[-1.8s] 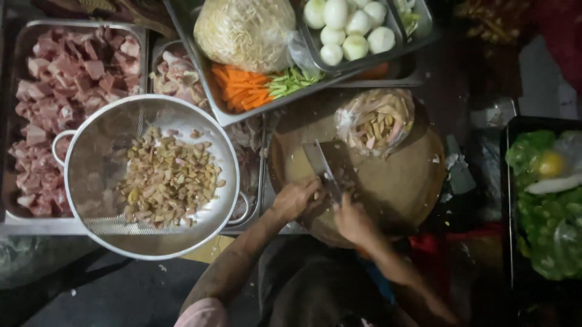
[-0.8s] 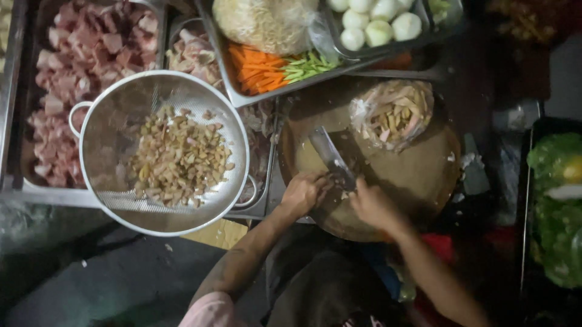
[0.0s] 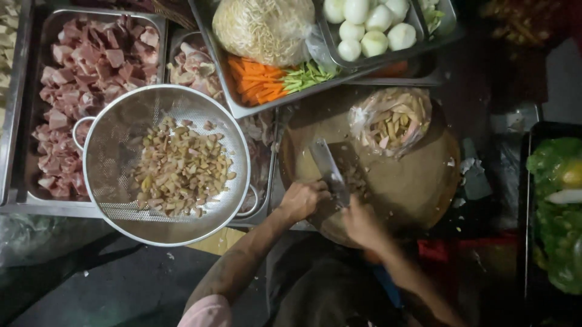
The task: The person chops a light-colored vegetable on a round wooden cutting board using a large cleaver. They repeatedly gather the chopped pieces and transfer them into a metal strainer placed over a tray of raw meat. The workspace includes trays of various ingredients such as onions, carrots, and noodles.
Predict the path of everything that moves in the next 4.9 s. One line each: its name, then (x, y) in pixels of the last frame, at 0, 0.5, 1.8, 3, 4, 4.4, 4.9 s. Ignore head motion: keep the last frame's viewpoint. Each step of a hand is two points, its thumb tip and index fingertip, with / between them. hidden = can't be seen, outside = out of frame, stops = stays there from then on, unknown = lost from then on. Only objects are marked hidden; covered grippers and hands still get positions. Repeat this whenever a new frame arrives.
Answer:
cleaver with orange handle: (332, 174) (327, 177) (364, 216) (392, 202) (404, 176) (423, 183) (426, 213)
handful of pale vegetable pieces: (353, 181) (353, 181) (368, 196) hidden hidden hidden hidden
left hand: (323, 197)/(327, 198) (321, 199)/(326, 201) (391, 208)/(393, 188) (296, 133)/(299, 122) (401, 150)/(402, 129) (400, 140)/(401, 130) (368, 169)/(377, 153)
right hand: (342, 210)/(349, 205) (340, 212)/(344, 202) (351, 240)/(351, 245) (393, 230)/(389, 227) (399, 201)/(402, 194) (418, 212)/(420, 205) (419, 243)/(418, 240)

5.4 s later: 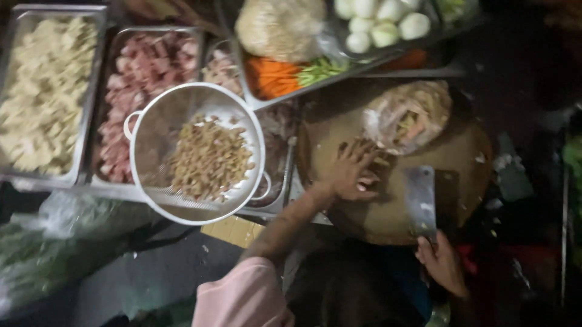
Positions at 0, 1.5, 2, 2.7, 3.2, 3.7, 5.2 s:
cleaver with orange handle: (422, 206) (373, 165) (371, 168) (369, 164) (361, 163) (361, 163) (351, 169)
handful of pale vegetable pieces: (368, 160) (365, 184) (362, 184) (361, 181) (356, 185) (350, 186) (363, 183)
left hand: (374, 196)/(378, 150) (368, 188)/(365, 183) (364, 187)/(361, 183) (357, 186)/(358, 181) (354, 190)/(354, 183) (345, 195)/(344, 176) (348, 197)/(349, 194)
right hand: (422, 239)/(423, 233) (386, 204)/(394, 194) (385, 203)/(391, 194) (379, 203)/(386, 193) (365, 199)/(374, 188) (372, 193)/(377, 187) (366, 203)/(372, 190)

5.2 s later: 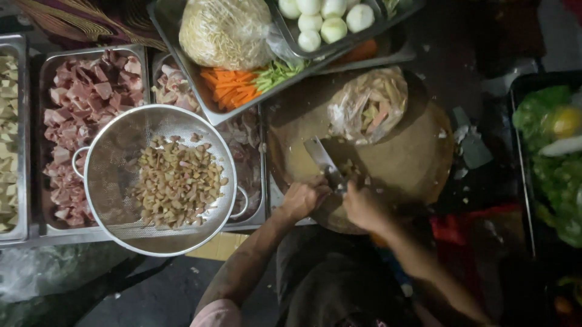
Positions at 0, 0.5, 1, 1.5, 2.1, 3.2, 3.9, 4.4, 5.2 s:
cleaver with orange handle: (326, 166) (359, 176) (407, 212) (348, 189) (301, 185) (419, 172) (412, 134) (421, 166) (343, 164)
handful of pale vegetable pieces: (340, 178) (333, 180) (337, 178) (342, 176) (161, 187) hidden hidden hidden hidden
left hand: (329, 194)/(329, 192) (330, 196)/(324, 171) (375, 206)/(363, 159) (354, 176)/(343, 156) (125, 190)/(124, 186) (395, 102)/(387, 77) (389, 110)/(385, 80) (379, 116)/(379, 110) (385, 121)/(395, 104)
right hand: (347, 197)/(350, 183) (372, 208)/(371, 197) (397, 239)/(403, 233) (343, 216)/(345, 209) (326, 215)/(325, 215) (417, 204)/(422, 191) (422, 168)/(423, 151) (427, 192)/(426, 180) (352, 190)/(353, 185)

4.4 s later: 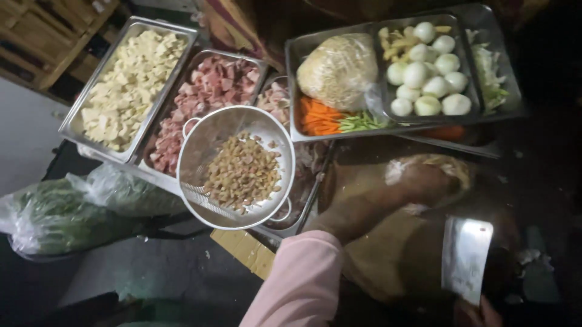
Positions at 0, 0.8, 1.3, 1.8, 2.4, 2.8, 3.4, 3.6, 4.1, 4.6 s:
cleaver with orange handle: (467, 263) (385, 222) (420, 226) (431, 238) (440, 243) (440, 251) (424, 238) (429, 231) (429, 223) (424, 222)
clear plastic bag of pale strips: (430, 180) (436, 185) (462, 183) stops
handful of pale vegetable pieces: hidden hidden (398, 216) (403, 216) (405, 223) (394, 234) (401, 230) (401, 231) (404, 231) (395, 235)
left hand: (439, 193)/(442, 188) (444, 199)/(460, 189) (391, 222)/(399, 208) (401, 227)/(405, 197) (405, 228)/(408, 201) (417, 243)/(424, 200) (396, 247)/(400, 219) (405, 248)/(408, 221) (406, 235)/(409, 215) (406, 238)/(409, 229)
right hand: (462, 294)/(466, 281) (383, 250)/(387, 246) (413, 260)/(417, 255) (425, 278)/(433, 271) (432, 284)/(438, 284) (439, 291)/(444, 292) (434, 279)/(440, 280) (443, 275)/(453, 271) (440, 264)/(449, 261) (429, 263)/(437, 260)

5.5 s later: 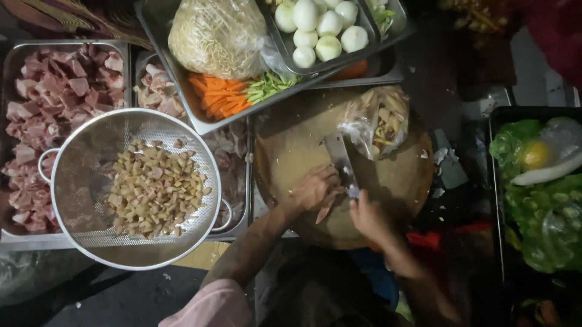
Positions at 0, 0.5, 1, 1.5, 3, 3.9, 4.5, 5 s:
cleaver with orange handle: (343, 167) (345, 169) (340, 165) (336, 169) (327, 174) (317, 179) (317, 172) (313, 178)
handful of pale vegetable pieces: (333, 196) (330, 198) (329, 198) (332, 203) (324, 207) (331, 198) (318, 206) (322, 202)
left hand: (340, 191)/(337, 183) (338, 192)/(335, 185) (336, 192)/(335, 187) (335, 197)/(332, 191) (328, 214)/(321, 193) (319, 204)/(315, 197) (316, 213)/(306, 199) (314, 212)/(306, 208)
right hand: (354, 203)/(360, 198) (356, 204)/(361, 198) (350, 203)/(357, 199) (348, 204)/(352, 200) (346, 208)/(353, 204) (332, 216)/(340, 208) (340, 210)/(348, 204) (335, 214)/(341, 207)

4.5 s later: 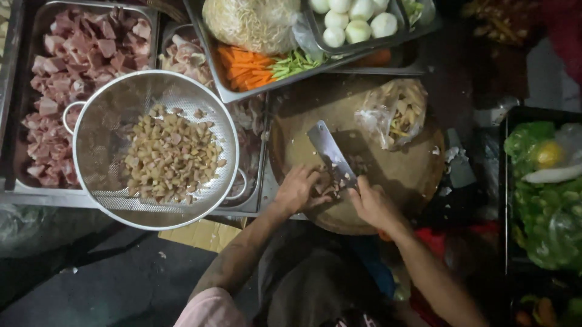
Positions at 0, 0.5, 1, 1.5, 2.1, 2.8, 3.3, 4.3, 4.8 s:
cleaver with orange handle: (333, 157) (328, 164) (321, 169) (323, 169) (315, 164) (324, 166) (352, 197) (369, 192) (348, 182)
handful of pale vegetable pieces: (339, 181) (343, 178) (345, 175) (345, 175) (345, 175) (345, 175) (359, 169) (365, 172) (336, 162)
left hand: (328, 197)/(320, 182) (326, 196)/(318, 191) (324, 196)/(317, 190) (321, 196)/(316, 191) (309, 194)/(311, 190) (308, 197)/(311, 188) (367, 224)/(365, 181) (385, 192)/(379, 157) (357, 169)/(354, 157)
right hand: (352, 196)/(359, 191) (346, 200)/(352, 194) (335, 205)/(341, 201) (335, 203)/(342, 197) (334, 203)/(341, 199) (347, 208)/(346, 187) (388, 216)/(377, 206) (365, 222)/(366, 222) (348, 217)/(352, 220)

